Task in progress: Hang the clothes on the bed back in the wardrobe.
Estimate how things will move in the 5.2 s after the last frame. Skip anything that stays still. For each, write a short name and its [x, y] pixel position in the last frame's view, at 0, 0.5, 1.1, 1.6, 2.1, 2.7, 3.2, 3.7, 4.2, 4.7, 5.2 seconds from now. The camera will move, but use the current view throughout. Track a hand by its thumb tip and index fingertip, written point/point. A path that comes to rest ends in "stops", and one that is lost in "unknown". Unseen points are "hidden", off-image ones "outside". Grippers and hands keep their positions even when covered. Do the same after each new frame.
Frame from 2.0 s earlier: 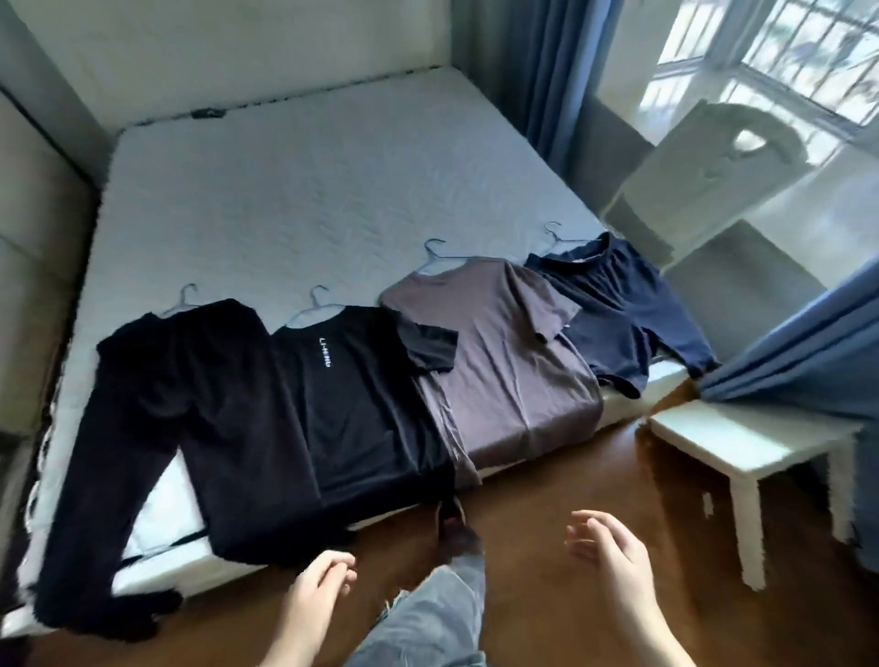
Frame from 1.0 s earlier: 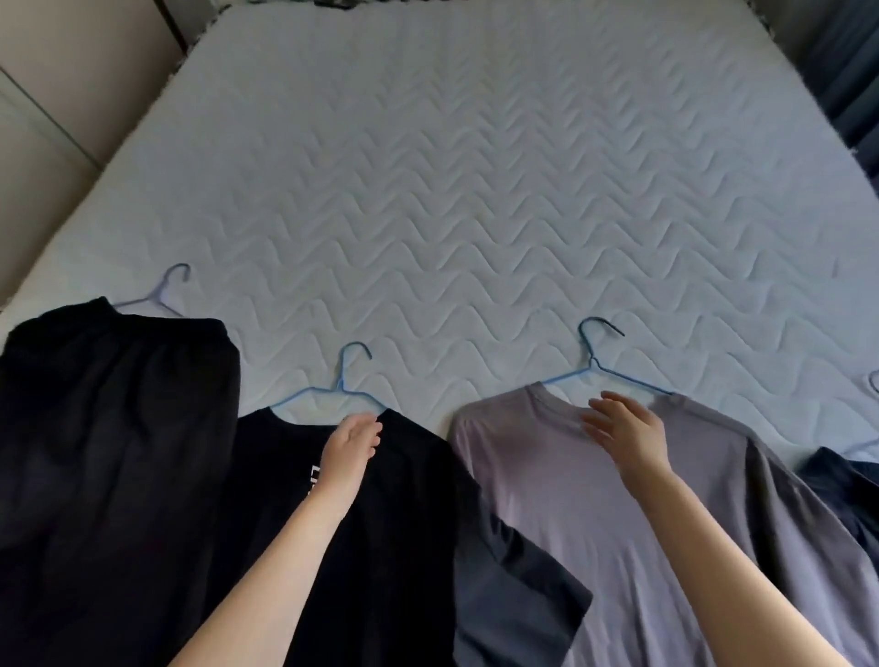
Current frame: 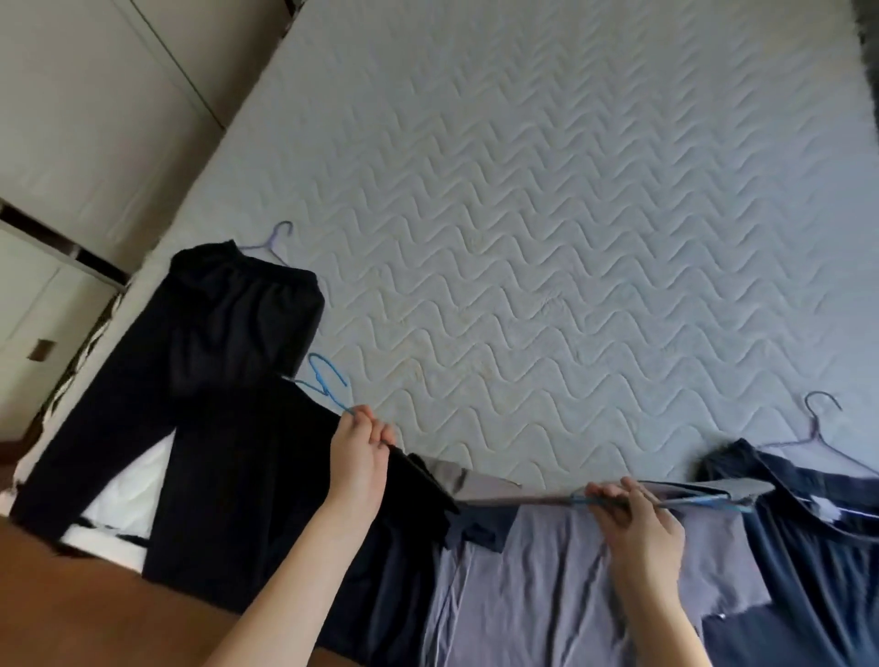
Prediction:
black T-shirt on blue hanger: [378, 550] [380, 647] outside outside outside outside outside outside outside outside outside
mauve T-shirt on blue hanger: [577, 584] [607, 614] outside outside outside outside outside outside outside outside outside
left hand: [367, 419]/[373, 422] [257, 640]/outside unknown
right hand: [627, 491]/[621, 483] outside unknown

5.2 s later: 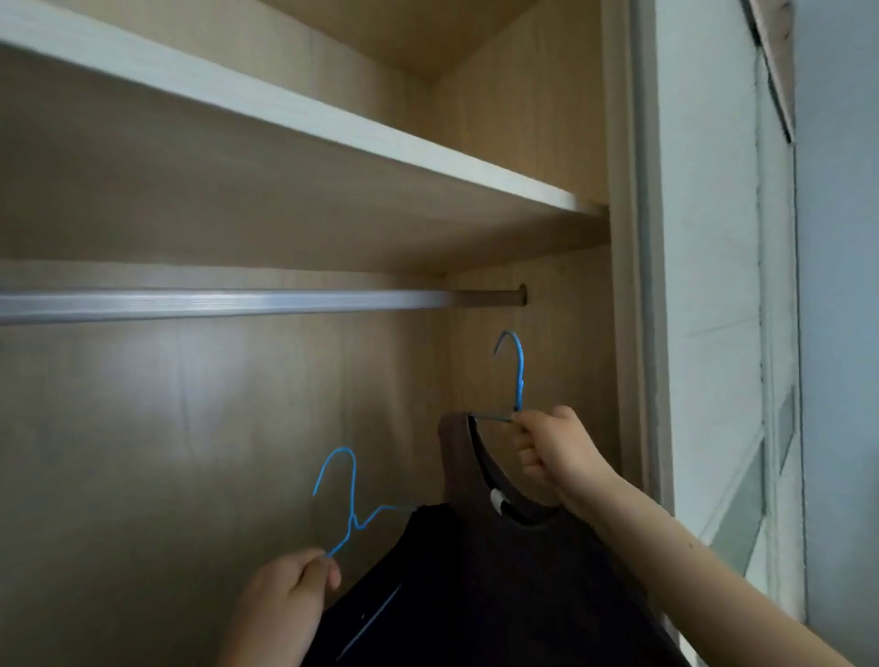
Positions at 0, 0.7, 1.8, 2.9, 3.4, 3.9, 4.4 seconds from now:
black T-shirt on blue hanger: [398, 605] [371, 516] [379, 480] [411, 483] [407, 500] [418, 582] [418, 582]
mauve T-shirt on blue hanger: [536, 578] [468, 457] [458, 455] [479, 464] [491, 485] [489, 555] [489, 555]
left hand: [327, 541]/[353, 562] [330, 457]/[331, 475] [353, 360]/[361, 348] [401, 357]/[409, 356] [399, 358]/[405, 364] [389, 639]/[400, 624] outside
right hand: [518, 419]/[516, 428] [447, 333]/[446, 334] [441, 346]/[450, 346] [458, 343]/[460, 346] [461, 340]/[458, 350] [511, 653]/[494, 632] outside

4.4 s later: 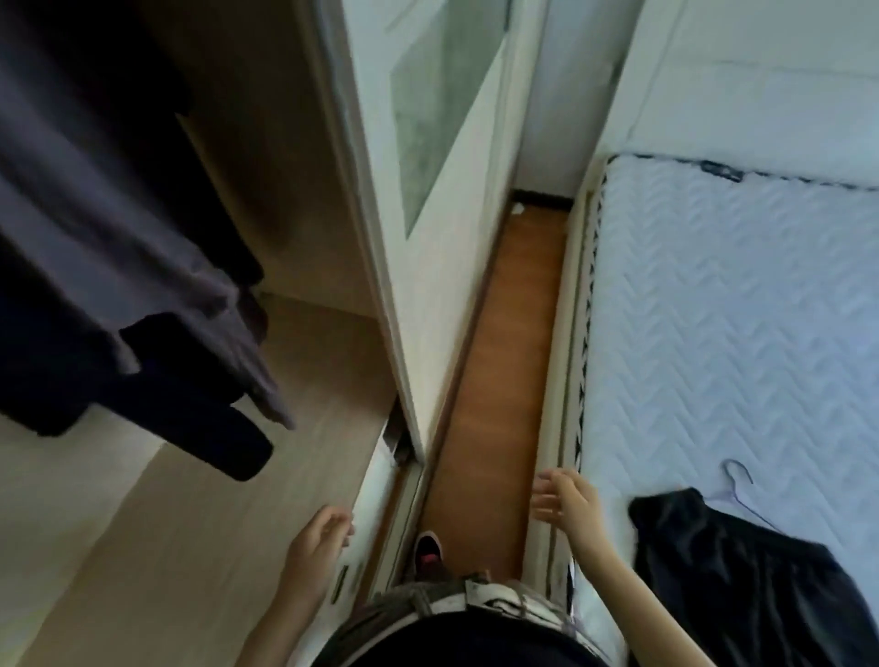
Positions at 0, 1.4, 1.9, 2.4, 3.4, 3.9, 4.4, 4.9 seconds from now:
black trousers on purple hanger: [749, 591] outside outside outside hidden hidden hidden hidden
left hand: [349, 516]/[357, 530] [717, 509]/[712, 500] [811, 548]/[806, 555] outside outside unknown
right hand: [549, 478]/[535, 482] outside outside outside outside unknown

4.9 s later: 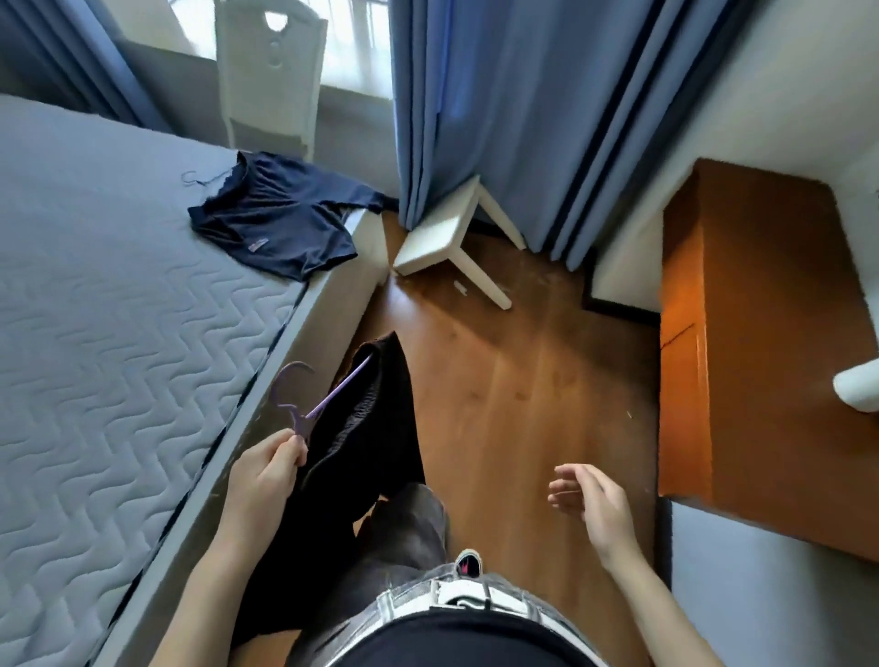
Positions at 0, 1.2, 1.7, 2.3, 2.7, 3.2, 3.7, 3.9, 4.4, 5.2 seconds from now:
black trousers on purple hanger: [350, 474] [241, 136] [168, 158] [173, 205] [166, 203] [191, 183] [348, 247] [373, 373] outside hidden
navy shorts on purple hanger: [282, 213] [282, 213] [282, 213] [283, 215] [269, 202] [223, 113] [220, 201] [223, 303] outside outside
left hand: [297, 439]/[295, 469] [129, 112]/[155, 117] [95, 166]/[110, 158] [141, 220]/[149, 211] [133, 221]/[142, 212] [164, 213]/[177, 201] [374, 279]/[390, 271] [420, 394]/[431, 374] outside unknown
right hand: [579, 472]/[555, 479] [330, 82]/[325, 87] [213, 86]/[209, 91] [200, 182]/[199, 187] [186, 163]/[183, 161] [186, 113]/[193, 102] [172, 165]/[194, 183] [128, 266]/[159, 277] outside unknown

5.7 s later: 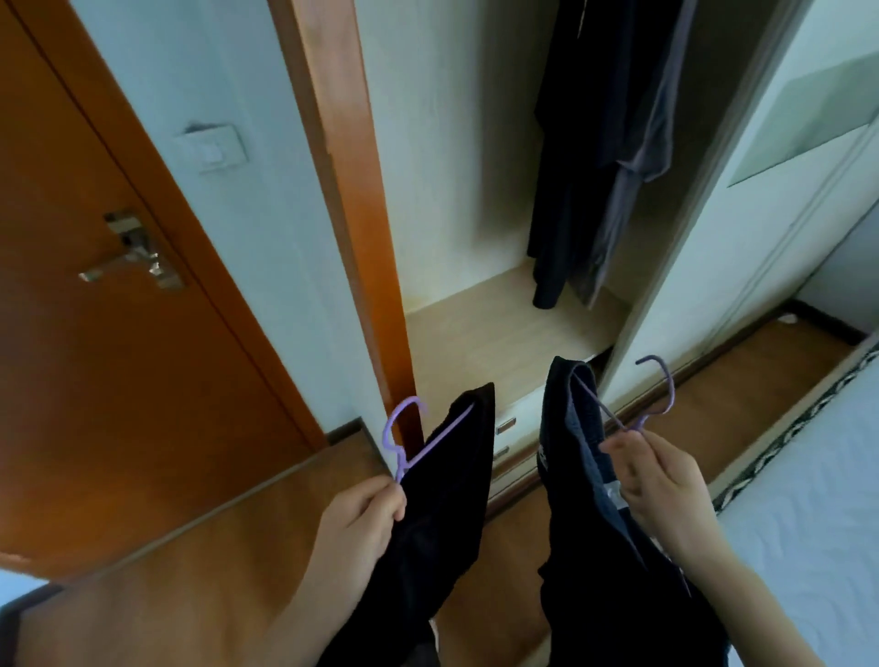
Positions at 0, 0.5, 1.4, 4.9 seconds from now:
black T-shirt on blue hanger: [577, 138] [577, 138] [577, 138] outside
black trousers on purple hanger: [433, 523] [500, 270] outside outside
navy shorts on purple hanger: [611, 550] [594, 295] outside outside
left hand: [401, 487]/[383, 519] [480, 245]/[477, 250] outside unknown
right hand: [628, 435]/[603, 458] [630, 186]/[601, 209] outside outside

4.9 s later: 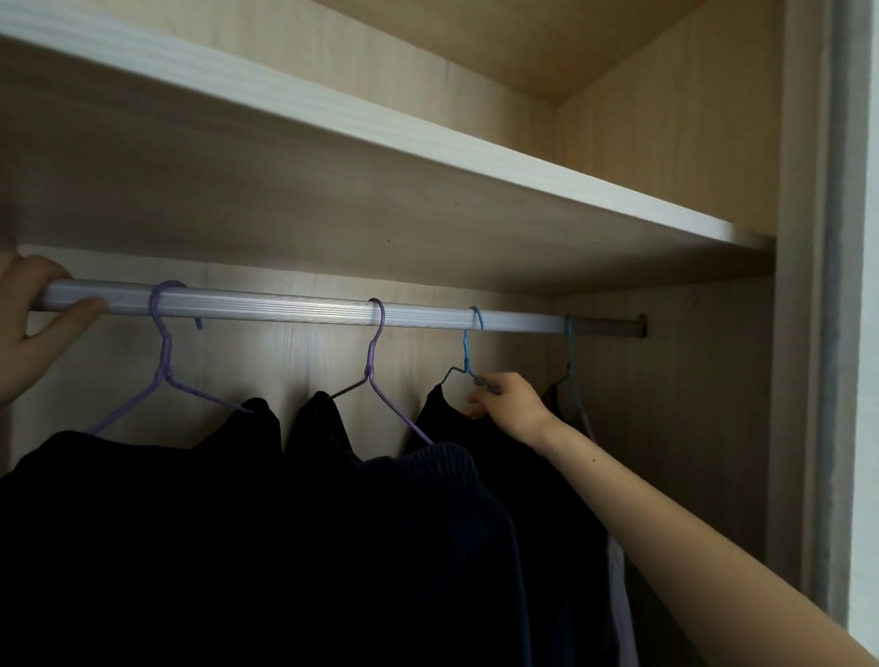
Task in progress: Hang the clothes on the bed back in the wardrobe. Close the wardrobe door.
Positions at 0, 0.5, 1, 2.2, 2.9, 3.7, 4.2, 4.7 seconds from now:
mauve T-shirt on blue hanger: [611, 564] [606, 543] [681, 621] outside stops
black trousers on purple hanger: [165, 564] [165, 564] [165, 564] [84, 645] [244, 617] outside stops
right hand: [483, 394]/[472, 387] [568, 407]/[565, 404] [528, 343]/[524, 330] [92, 416]/[102, 407] [214, 407]/[193, 436] outside outside outside

